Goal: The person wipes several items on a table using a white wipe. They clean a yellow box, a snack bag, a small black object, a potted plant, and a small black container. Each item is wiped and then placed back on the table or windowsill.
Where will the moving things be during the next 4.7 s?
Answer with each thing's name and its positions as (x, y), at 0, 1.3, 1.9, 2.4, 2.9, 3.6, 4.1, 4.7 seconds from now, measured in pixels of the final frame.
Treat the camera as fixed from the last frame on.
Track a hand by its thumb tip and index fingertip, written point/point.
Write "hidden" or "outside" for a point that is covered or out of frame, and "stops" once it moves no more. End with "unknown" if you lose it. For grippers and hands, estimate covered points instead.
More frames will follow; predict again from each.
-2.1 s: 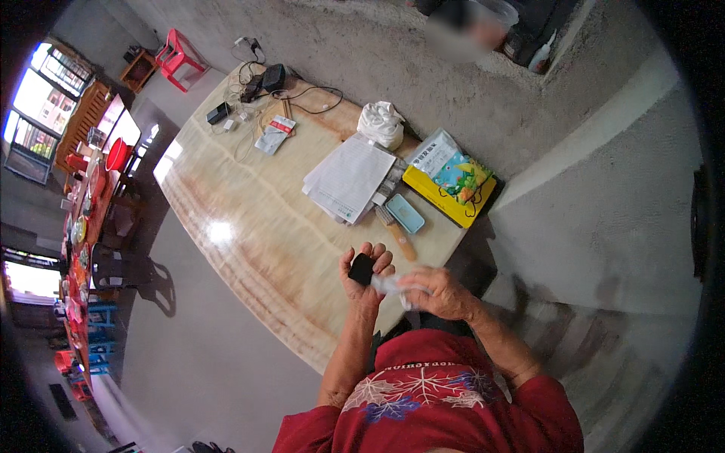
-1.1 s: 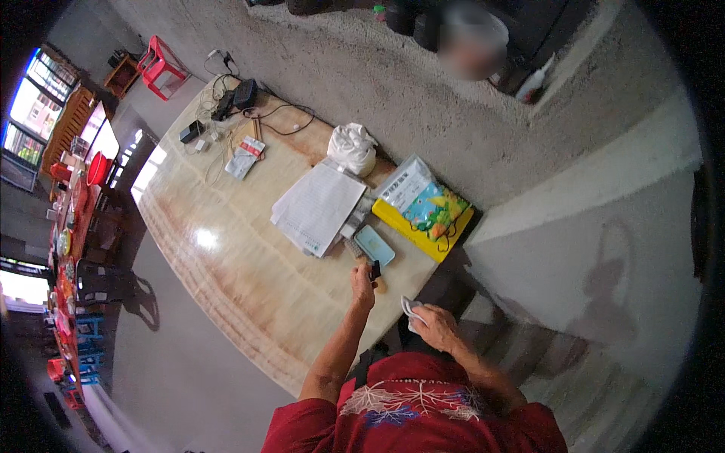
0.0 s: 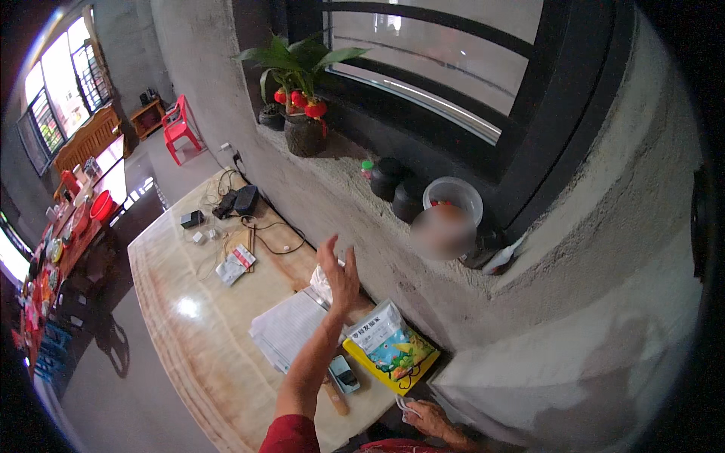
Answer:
white wipe: (404, 408) (398, 335) (325, 395) (319, 417) (324, 395) (301, 394) (312, 426) (319, 432)
small bottle with green cap: (367, 170) (328, 311) (313, 403) (311, 395) (310, 387) (294, 401) hidden hidden
left hand: (350, 251)/(336, 238) (335, 316)/(327, 300) (317, 405)/(306, 395) (322, 422)/(306, 413) (313, 392)/(313, 374) (298, 402)/(297, 383) (332, 428)/(294, 390) (337, 435)/(303, 400)
right hand: (405, 417)/(407, 410) (405, 346)/(406, 327) (321, 380)/(319, 380) (319, 404)/(318, 401) (330, 411)/(327, 397) (318, 399)/(311, 390) (329, 424)/(320, 420) (327, 432)/(325, 429)

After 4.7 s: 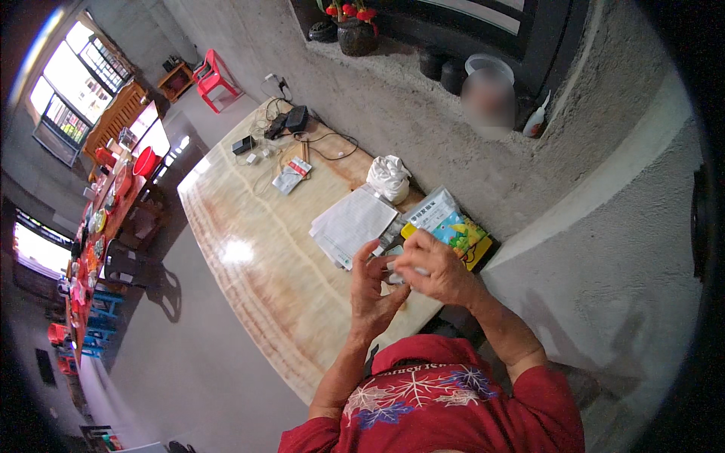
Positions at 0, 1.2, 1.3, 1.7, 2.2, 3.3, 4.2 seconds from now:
white wipe: (395, 272) (389, 269) (396, 262) (406, 235) (409, 234) (476, 225) (478, 233)
small bottle with green cap: hidden (379, 246) (382, 248) (407, 264) (409, 245) (400, 73) (413, 55)
left hand: (410, 285)/(378, 242) (369, 253)/(380, 236) (374, 256)/(379, 236) (407, 280)/(381, 236) (408, 254)/(398, 232) (408, 74)/(397, 71) (392, 56)/(361, 47)
right hand: (403, 272)/(402, 266) (394, 287)/(383, 271) (413, 276)/(401, 260) (421, 251)/(411, 240) (422, 246)/(414, 224) (479, 222)/(472, 216) (480, 228)/(472, 224)

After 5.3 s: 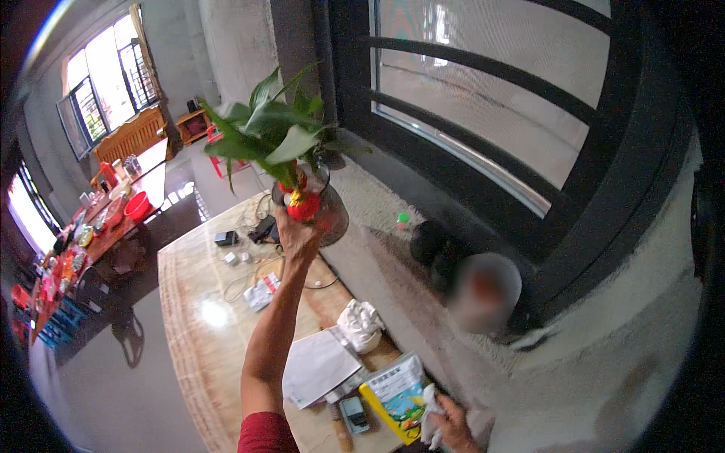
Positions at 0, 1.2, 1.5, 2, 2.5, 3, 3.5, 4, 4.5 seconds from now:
white wipe: (431, 413) (304, 450) (255, 452) (258, 447) (296, 441) outside (341, 431) outside outside
plant in glass vase with red lanterns: (308, 206) outside outside (233, 443) (272, 451) (275, 450) outside (269, 445) (246, 429)
left hand: (328, 210)/(294, 186) outside/(223, 424) outside/(220, 425) outside/(225, 411) outside/(276, 431) outside/(287, 430) outside/(284, 433) (267, 446)/(262, 413) (251, 439)/(240, 389)
right hand: (433, 412)/(430, 399) (216, 444)/(209, 420) outside (257, 441)/(263, 418) outside/(309, 441) outside (345, 433)/(337, 415) outside outside

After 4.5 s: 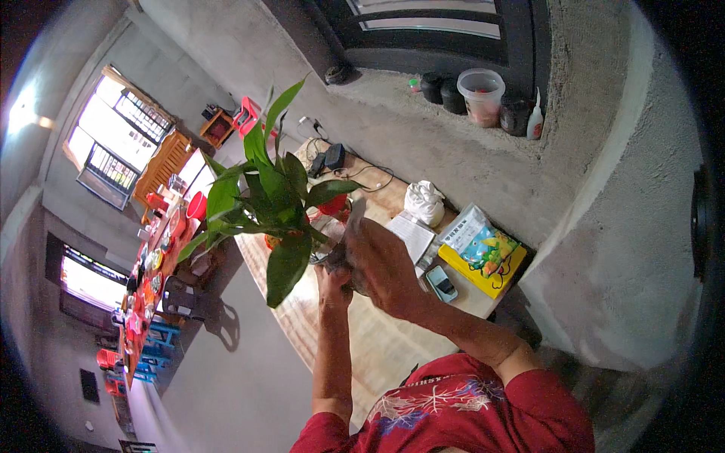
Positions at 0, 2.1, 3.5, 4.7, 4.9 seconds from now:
white wipe: (355, 232) (405, 274) (581, 410) (583, 405) (587, 411)
plant in glass vase with red lanterns: (340, 251) (372, 277) (558, 378) (548, 367) (541, 356)
left hand: (346, 264)/(330, 233) (346, 292)/(349, 248) (551, 387)/(566, 330) (530, 362)/(561, 306) (521, 349)/(546, 293)
right hand: (353, 266)/(344, 238) (406, 268)/(398, 245) (583, 405)/(604, 390) (597, 397)/(607, 378) (600, 403)/(603, 388)

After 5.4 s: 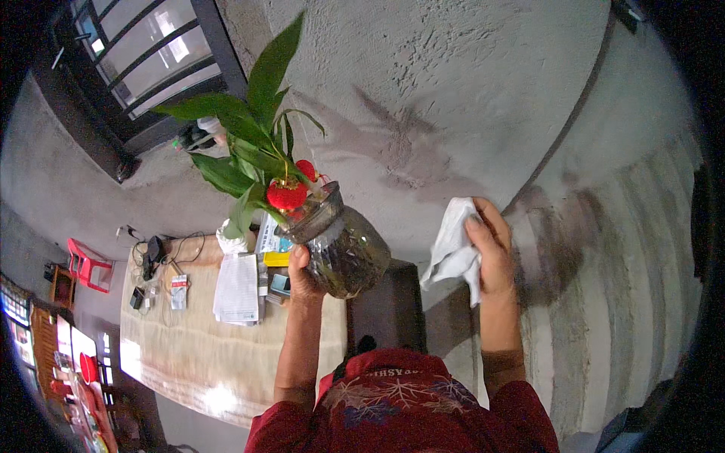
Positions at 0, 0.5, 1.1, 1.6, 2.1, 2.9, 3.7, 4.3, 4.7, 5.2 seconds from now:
white wipe: (455, 249) (376, 250) (388, 240) (368, 257) (378, 221) (390, 222) (376, 238) (384, 244) (387, 252) (348, 298)
plant in glass vase with red lanterns: (342, 248) (346, 261) (349, 272) (346, 249) (350, 266) (344, 240) (340, 264) (333, 267) (320, 246) (309, 224)
left hand: (303, 250)/(315, 219) (307, 259)/(326, 224) (312, 276)/(332, 232) (312, 267)/(332, 232) (316, 284)/(325, 231) (306, 259)/(318, 221) (321, 285)/(314, 231) (313, 297)/(303, 231) (290, 278)/(282, 220) (279, 241)/(280, 209)
right hand: (464, 222)/(458, 209) (370, 254)/(370, 222) (384, 243)/(381, 221) (364, 286)/(360, 259) (375, 216)/(364, 203) (398, 221)/(384, 207) (372, 240)/(368, 221) (381, 260)/(383, 229) (380, 264)/(386, 240) (353, 292)/(348, 279)

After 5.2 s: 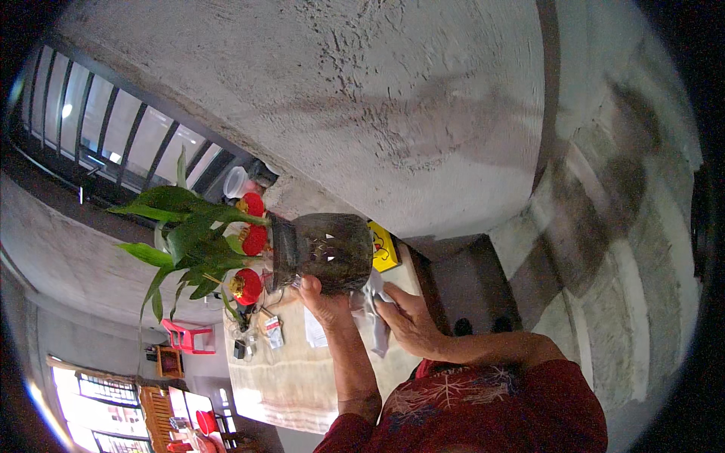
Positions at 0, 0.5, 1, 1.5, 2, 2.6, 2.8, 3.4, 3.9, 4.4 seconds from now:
white wipe: (375, 306) (385, 224) (386, 270) (358, 238) (384, 243) (409, 248) (390, 274) (349, 316) (297, 307) (317, 255)
plant in glass vase with red lanterns: (324, 253) (354, 260) (340, 269) (364, 288) (384, 264) (379, 265) (359, 276) (305, 300) (275, 313) (211, 284)
left hand: (299, 277)/(299, 248) (344, 283)/(317, 254) (334, 305)/(311, 269) (354, 324)/(322, 273) (376, 280)/(347, 264) (397, 273)/(359, 268) (378, 282)/(347, 280) (315, 305)/(297, 308) (282, 311)/(266, 321) (222, 273)/(209, 290)
right hand: (376, 300)/(372, 289) (383, 229)/(374, 218) (376, 307)/(367, 285) (363, 239)/(348, 233) (402, 243)/(379, 247) (418, 250)/(409, 232) (397, 276)/(383, 257) (339, 295)/(329, 300) (304, 305)/(289, 298) (318, 254)/(307, 250)

